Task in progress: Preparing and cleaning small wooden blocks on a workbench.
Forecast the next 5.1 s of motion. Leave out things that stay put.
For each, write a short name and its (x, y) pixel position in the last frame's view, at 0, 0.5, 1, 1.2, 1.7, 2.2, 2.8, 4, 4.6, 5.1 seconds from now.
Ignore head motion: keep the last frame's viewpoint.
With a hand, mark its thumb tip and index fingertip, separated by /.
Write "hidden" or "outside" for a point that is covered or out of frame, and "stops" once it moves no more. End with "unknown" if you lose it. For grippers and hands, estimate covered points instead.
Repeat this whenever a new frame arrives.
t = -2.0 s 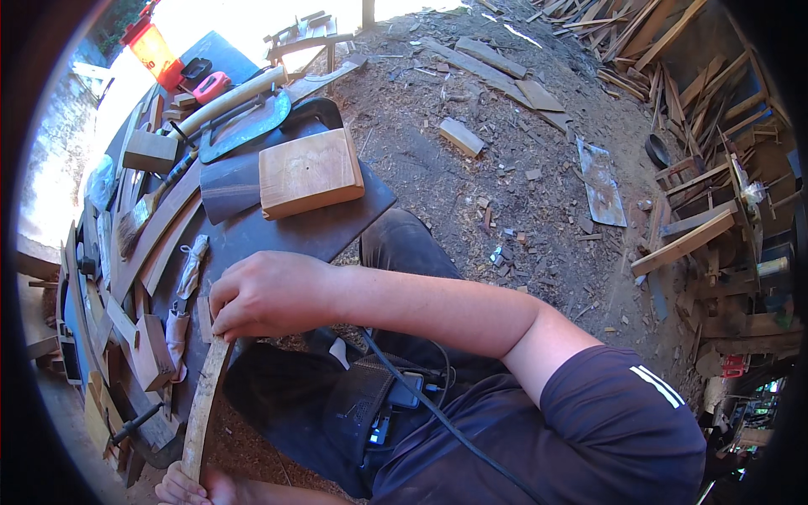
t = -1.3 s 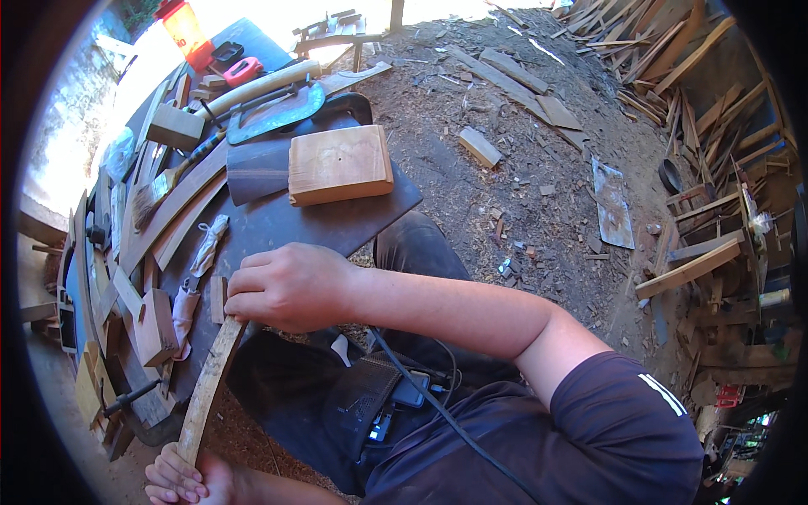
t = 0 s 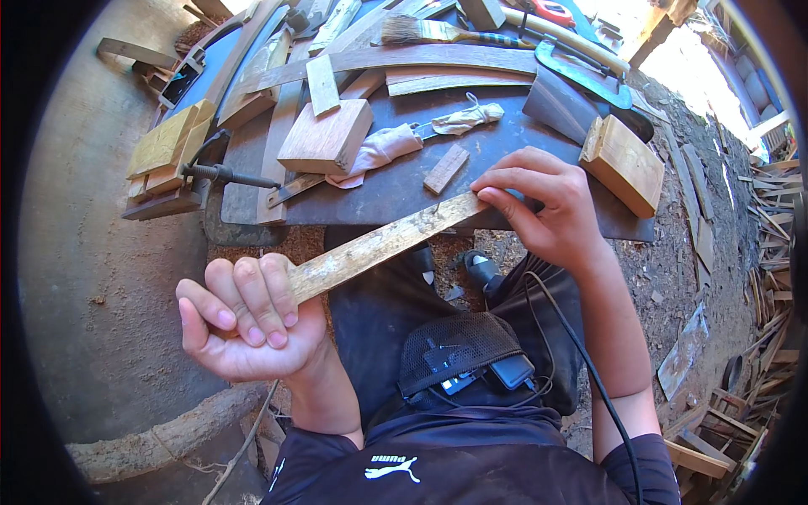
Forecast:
curved wooden strip with nails: (366, 250) (357, 257) (376, 249) (378, 239) (368, 214) (380, 219) (382, 220) (386, 219) (382, 214) (377, 262)
small thin nail: hidden hidden (517, 214) (523, 233) (493, 200) (485, 197) (482, 201) (486, 198) hidden hidden
left hand: (170, 295)/(219, 330) (176, 295)/(224, 325) (177, 297)/(225, 329) (179, 279)/(220, 313) (165, 235)/(189, 268) (161, 243)/(183, 284) (157, 248)/(183, 288) (166, 242)/(192, 275) (192, 229)/(217, 272) (195, 392)/(237, 337)
right hand: (487, 195)/(487, 190) (488, 195)/(486, 189) (522, 237)/(520, 196) (525, 236)/(524, 213) (511, 202)/(502, 193) (498, 192)/(494, 177) (494, 198)/(495, 192) (502, 192)/(500, 184) (497, 195)/(502, 173) (483, 214)/(479, 184)

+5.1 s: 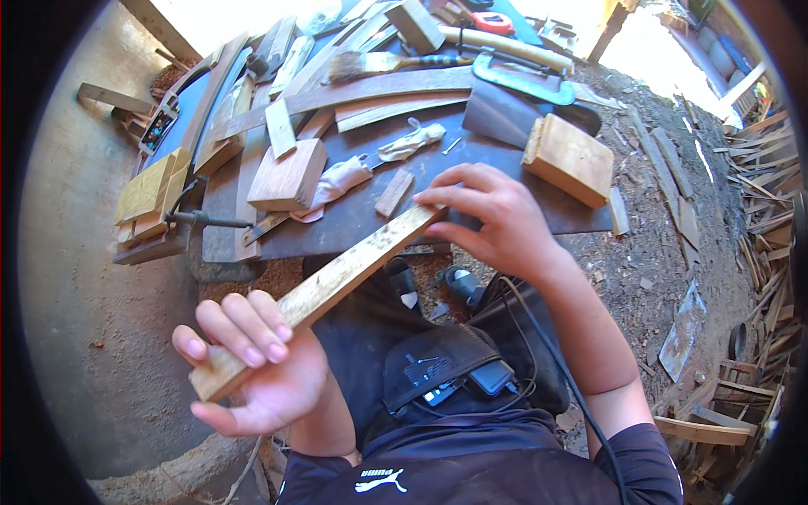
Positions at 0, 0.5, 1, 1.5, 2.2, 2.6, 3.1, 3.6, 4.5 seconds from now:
curved wooden strip with nails: (331, 284) (369, 281) (363, 278) (403, 255) (475, 258) (489, 250) (513, 246) (541, 235) (592, 207)
thick tan wooden block: (569, 159) (569, 159) (572, 200) (593, 167) (500, 156) (512, 157) stops
left hand: (186, 403)/(218, 354) (220, 409)/(297, 370) (274, 353)/(306, 321) (292, 279)/(327, 270) (404, 282)/(389, 260) (434, 272)/(414, 247) (456, 270)/(425, 220) (459, 280)/(454, 263) (549, 298)/(567, 263)
right hand: (435, 231)/(427, 203) (583, 108)/(581, 89) (570, 235)/(588, 167) (587, 197)/(611, 144) (504, 182)/(494, 132) (592, 236)/(597, 189) (608, 245)/(619, 225) (615, 224)/(621, 205) (573, 246)/(595, 212)

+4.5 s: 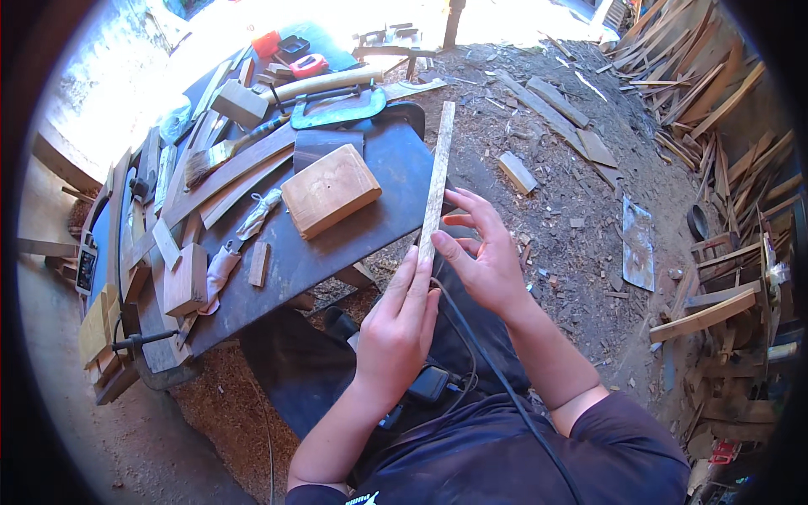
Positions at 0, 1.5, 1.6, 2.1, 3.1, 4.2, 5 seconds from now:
curved wooden strip with nails: (437, 192) (444, 166) (436, 176) (475, 223) (170, 477) (150, 408) (436, 113)
cloth-wrapped hacksaw blade: (223, 264) (223, 264) (223, 264) (223, 264) (241, 258) (245, 194) (465, 230)
left hand: (433, 293)/(428, 256) (423, 260)/(437, 216) (422, 265)/(427, 216) (430, 240)/(418, 206) outside/(140, 495) (158, 460)/(120, 412) outside
right hand: (434, 236)/(449, 194) (443, 199)/(446, 178) (443, 221)/(445, 189) (520, 279)/(494, 262) (277, 218)/(261, 208) (290, 152)/(270, 158) (480, 273)/(481, 201)

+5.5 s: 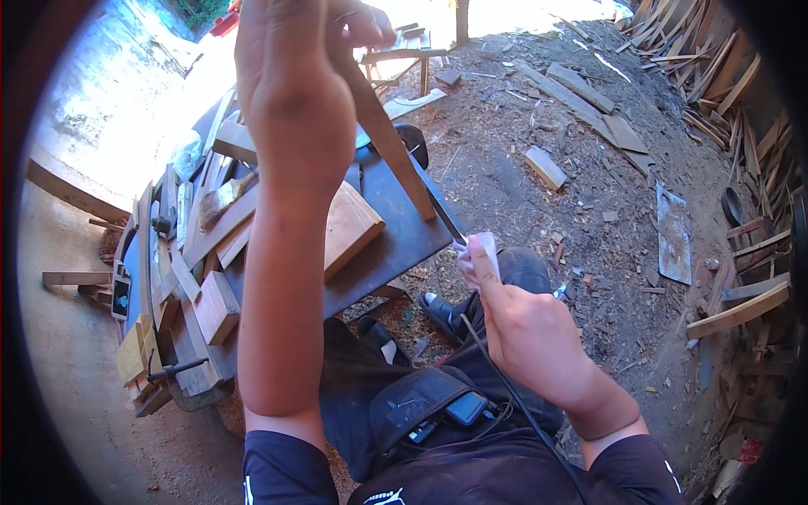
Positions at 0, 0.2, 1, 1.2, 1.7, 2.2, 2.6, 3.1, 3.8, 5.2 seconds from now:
curved wooden strip with nails: (372, 114) (388, 137) (412, 177) (407, 188) (393, 166) (411, 134) (401, 135) (387, 126) (328, 149) (358, 152)
cloth-wrapped hacksaw blade: (477, 261) (476, 260) (455, 220) (476, 264) (454, 227) (463, 213) (464, 243) (448, 219) (451, 252) (448, 240)
right hand: (493, 313)/(481, 240) (487, 305)/(476, 239) (475, 258)/(458, 196) (486, 297)/(477, 241) (470, 267)/(454, 204) (475, 269)/(462, 198) (472, 297)/(462, 233) (457, 262)/(448, 194) (449, 261)/(437, 213) (460, 286)/(438, 216)

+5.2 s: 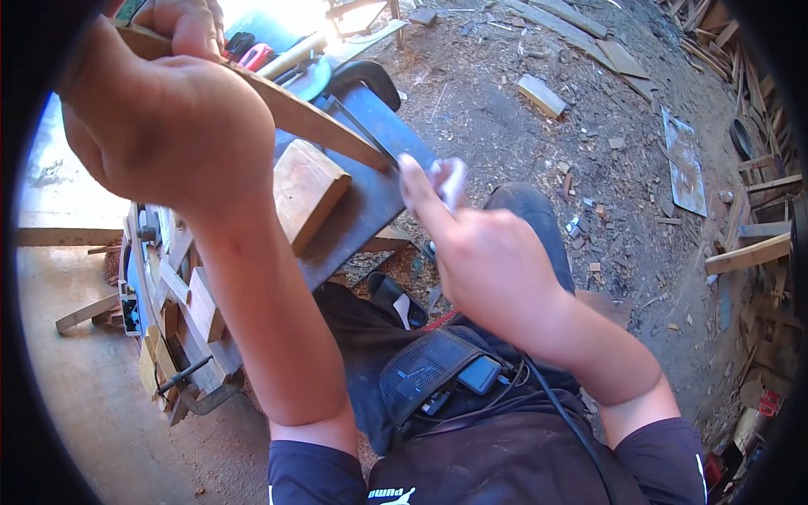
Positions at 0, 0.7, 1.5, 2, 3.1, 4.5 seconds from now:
curved wooden strip with nails: (284, 107) (297, 87) (245, 144) (260, 144) (270, 304) (256, 376)
cloth-wrapped hacksaw blade: (436, 187) (455, 209) (441, 188) (428, 217) (392, 178) (392, 178)
right hand: (457, 238)/(418, 161) (466, 255)/(428, 176) (449, 216)/(433, 138) (449, 242)/(436, 164) (385, 215)/(354, 181) (423, 358)/(403, 353)

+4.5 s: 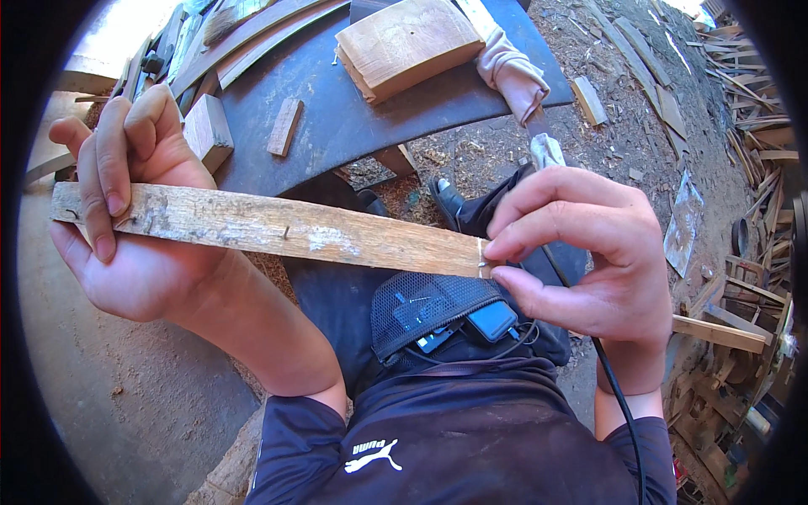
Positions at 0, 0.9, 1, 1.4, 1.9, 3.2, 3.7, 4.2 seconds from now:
curved wooden strip with nails: (280, 227) (296, 253) (296, 258) (267, 266) (215, 141) outside (550, 0) hidden
cloth-wrapped hacksaw blade: (514, 76) (514, 76) (514, 76) (514, 76) (514, 76) (619, 133) (597, 117) (583, 51)
left hand: (59, 194)/(67, 128) (67, 172)/(71, 119) (69, 172)/(74, 118) (62, 184)/(60, 122) unknown
right hand: (506, 271)/(501, 254) (512, 285)/(499, 266) (506, 295)/(497, 269) (491, 328)/(488, 292) (534, 111)/(556, 83) (620, 198)/(634, 77) (602, 164)/(605, 54) (600, 89)/outside

